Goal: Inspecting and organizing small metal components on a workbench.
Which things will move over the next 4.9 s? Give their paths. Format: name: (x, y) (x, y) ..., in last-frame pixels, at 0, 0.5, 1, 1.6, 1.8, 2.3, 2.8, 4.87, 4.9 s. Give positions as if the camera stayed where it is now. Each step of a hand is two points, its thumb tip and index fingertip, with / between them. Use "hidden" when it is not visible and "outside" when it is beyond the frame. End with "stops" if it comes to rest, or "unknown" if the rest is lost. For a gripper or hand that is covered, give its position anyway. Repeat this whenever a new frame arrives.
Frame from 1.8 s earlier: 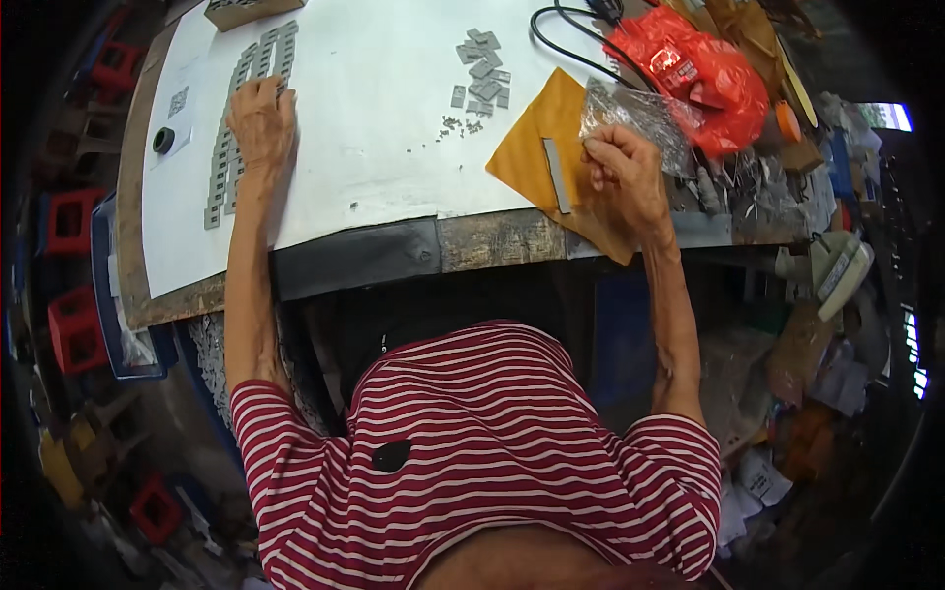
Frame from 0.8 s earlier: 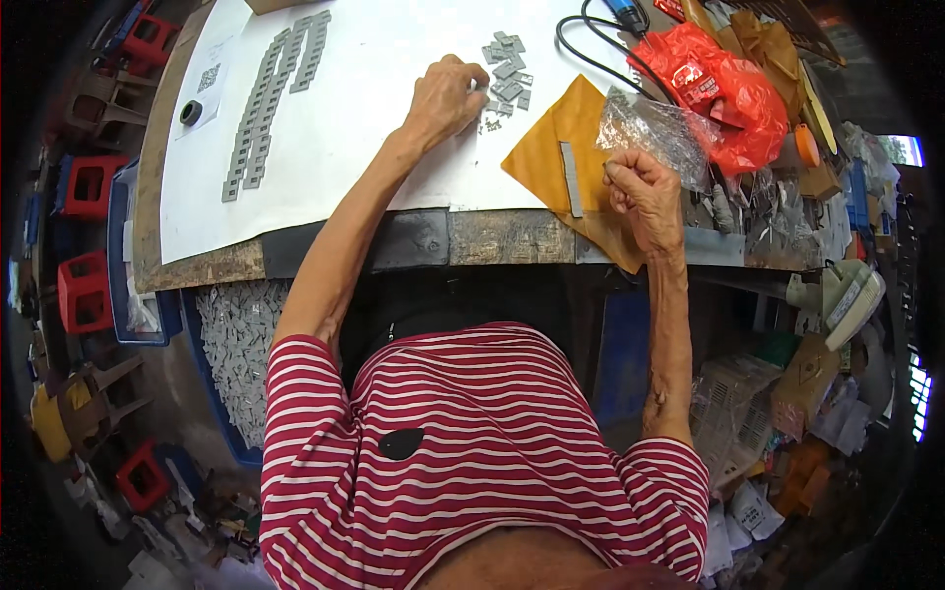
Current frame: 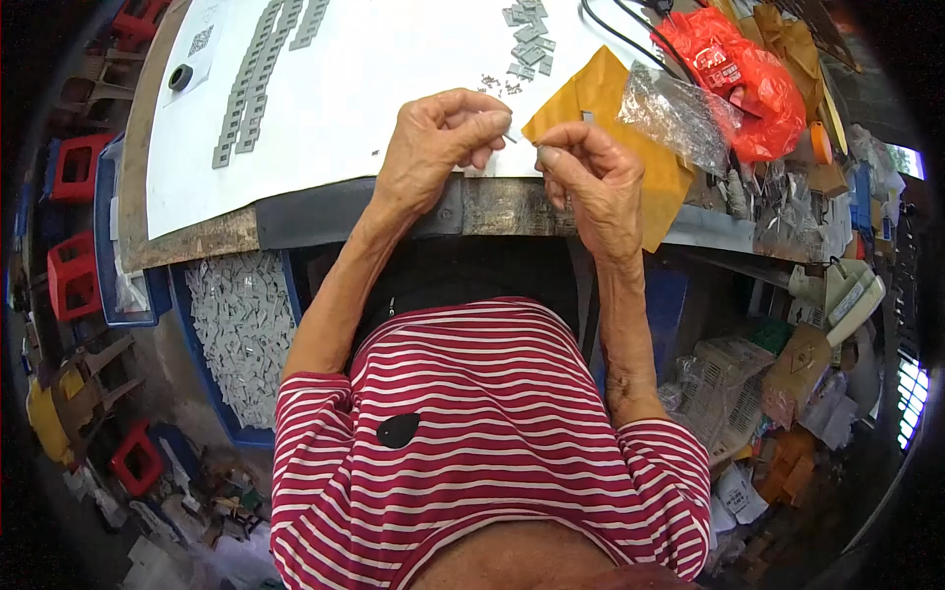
small grey rectangular plate: (506, 139) (498, 147) (502, 145) (488, 154) (488, 164) (506, 176) (512, 185) (407, 114) (390, 101)
left hand: (504, 119)/(504, 117) (491, 146)/(504, 132) (496, 152)/(503, 133) (487, 145)/(502, 136) (489, 158)/(507, 144) (495, 169)/(508, 153) (509, 179)/(518, 171) (420, 119)/(421, 102) (403, 107)/(403, 91)
right hand: (547, 152)/(542, 143) (526, 153)/(519, 147) (528, 152)/(520, 145) (527, 160)/(519, 152) (534, 163)/(525, 154) (529, 178)/(526, 167) (525, 188)/(525, 180) (547, 159)/(536, 150) (553, 164)/(542, 154)

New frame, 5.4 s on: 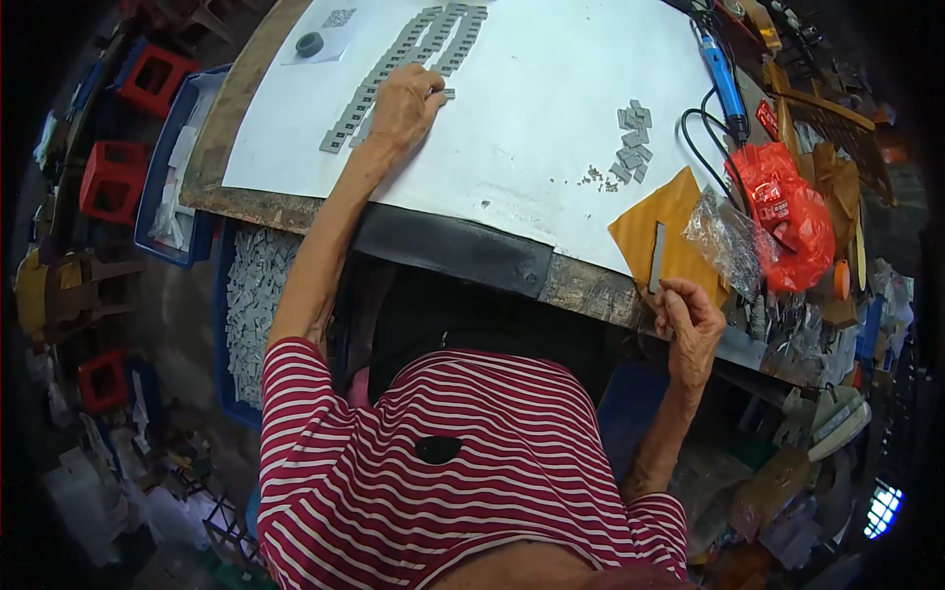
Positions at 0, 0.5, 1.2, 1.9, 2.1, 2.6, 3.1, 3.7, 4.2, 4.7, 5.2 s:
small grey rectangular plate: (620, 173) (620, 173) (620, 173) (620, 173) (624, 175) (626, 175) (641, 199) (628, 232) (606, 235) (607, 244) (609, 244)
tiny metal clip: hidden hidden hidden hidden hidden hidden (676, 228) (653, 244) (613, 240) hidden hidden
left hand: (443, 99)/(438, 91) (435, 86)/(435, 77) (426, 87)/(429, 79) (609, 166)/(614, 161) (611, 165)/(612, 157) (608, 165)/(609, 159) (625, 195)/(625, 187) (617, 231)/(621, 222) (595, 231)/(602, 226) stops
right hand: (672, 292)/(666, 283) (693, 286)/(687, 279) (676, 235)/(675, 228) (664, 228)/(668, 227) (669, 231)/(670, 229) (673, 225)/(675, 225) (680, 230)/(680, 242) (664, 245)/(659, 254) (626, 241)/(619, 246) (620, 247)/(614, 251) (617, 251)/(613, 254)

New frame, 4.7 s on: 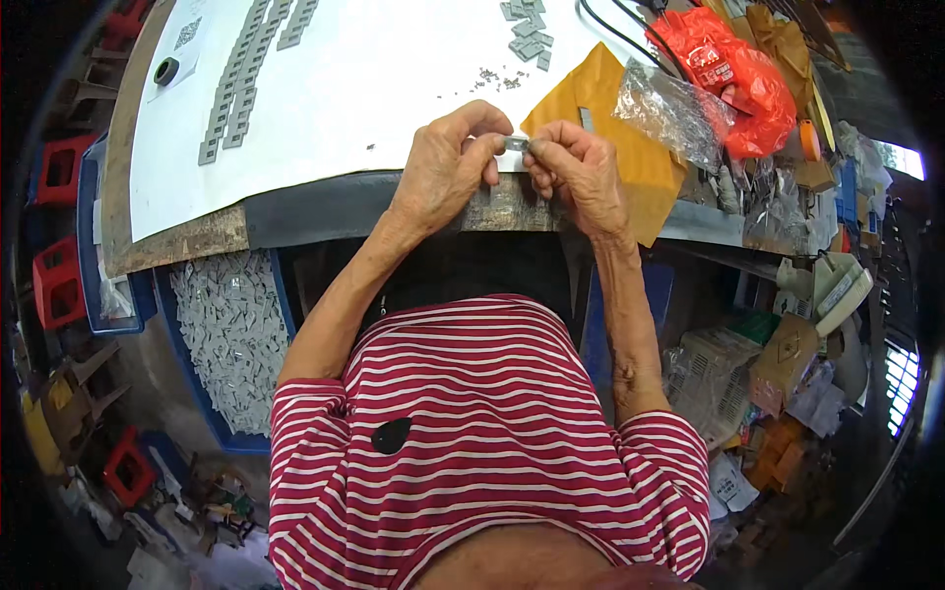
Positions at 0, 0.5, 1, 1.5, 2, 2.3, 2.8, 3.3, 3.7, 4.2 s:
small grey rectangular plate: (515, 143) (516, 142) (514, 148) (509, 155) (514, 160) (513, 160) (454, 118) (298, 69) (298, 67) (292, 54)
left hand: (499, 140)/(507, 136) (501, 139)/(509, 134) (505, 152)/(513, 140) (504, 152)/(512, 142) (506, 156)/(514, 144) (504, 160)/(510, 149) (447, 123)/(447, 105) (298, 73)/(293, 63) (294, 71)/(291, 63) (282, 59)/(284, 50)
right hand: (536, 143)/(532, 150) (534, 148)/(531, 153) (530, 151)/(531, 157) (524, 154)/(518, 151) (524, 157)/(521, 157) (525, 153)/(522, 156) (540, 133)/(524, 131) (566, 175)/(553, 167) (586, 188)/(573, 178) (628, 169)/(617, 161)

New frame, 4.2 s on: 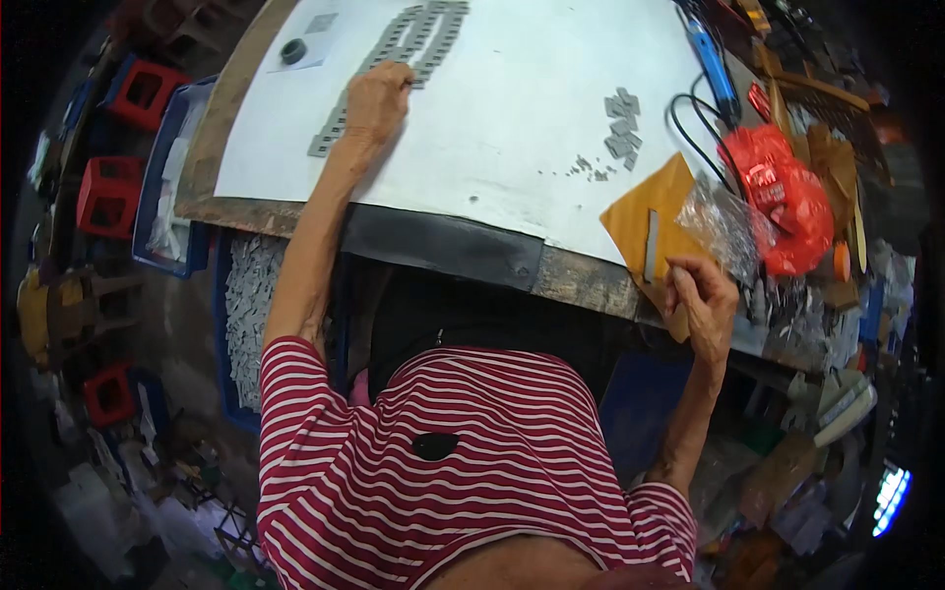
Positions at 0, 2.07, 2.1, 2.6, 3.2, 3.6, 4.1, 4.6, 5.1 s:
small grey rectangular plate: hidden (608, 138) (609, 142) (584, 217) (575, 217) (581, 223) (591, 223) (580, 219) (574, 232)
tiny metal clip: hidden (669, 226) (668, 229) (612, 232) (596, 227) (595, 227) hidden hidden hidden
left hand: (404, 85)/(407, 77) (605, 138)/(596, 134) (607, 143)/(599, 138) (582, 221)/(586, 208) (570, 223)/(576, 210) (579, 225)/(591, 211) (587, 227)/(590, 210) (572, 221)/(581, 213) (568, 222)/(572, 221)
right hand: (679, 270)/(671, 261) (672, 226)/(671, 228) (673, 230)/(670, 233) (623, 231)/(612, 232) (608, 221)/(599, 228) (603, 226)/(595, 231) (605, 226)/(596, 231) (600, 227)/(589, 231) (588, 236)/(587, 233)

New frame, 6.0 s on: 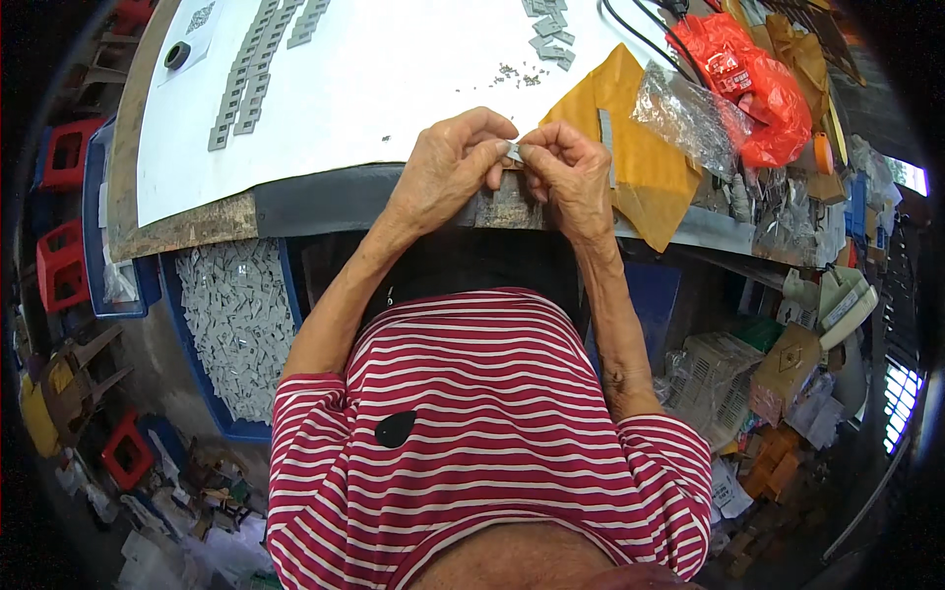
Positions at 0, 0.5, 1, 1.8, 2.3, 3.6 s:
small grey rectangular plate: (512, 150) (478, 120) (332, 62) (300, 50) (301, 55) (297, 47)
left hand: (498, 146)/(509, 140) (470, 126)/(473, 108) (334, 67)/(328, 57) (284, 59)/(288, 50) (295, 57)/(300, 48) (541, 52)/(537, 44)
right hand: (524, 147)/(522, 148) (523, 123)/(510, 125) (581, 161)/(569, 154) (645, 140)/(634, 138) (617, 113)/(615, 106) (629, 116)/(623, 122)

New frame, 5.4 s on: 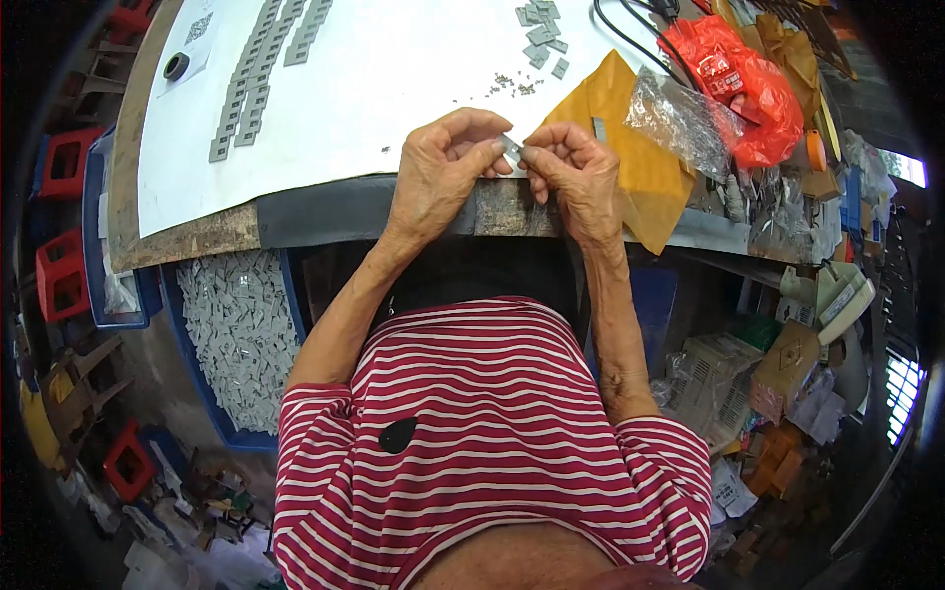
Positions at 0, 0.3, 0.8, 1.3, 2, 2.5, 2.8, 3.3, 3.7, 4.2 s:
small grey rectangular plate: (511, 147) (512, 150) (510, 153) (468, 121) (300, 74) (291, 70) stops
left hand: (501, 145)/(511, 135) (503, 147)/(510, 135) (502, 151)/(507, 138) (457, 127)/(457, 109) (297, 80)/(292, 71) (284, 73)/(285, 67) (285, 74)/(287, 66) (466, 60)/(476, 57) (559, 58)/(557, 52) (558, 60)/(557, 53)
right hand: (529, 151)/(528, 146) (527, 150)/(525, 145) (523, 151)/(521, 152) (527, 137)/(515, 134) (608, 177)/(600, 167) (635, 132)/(627, 127) (612, 120)/(610, 114) (604, 124)/(607, 121) (605, 122)/(605, 116) (613, 119)/(616, 118)

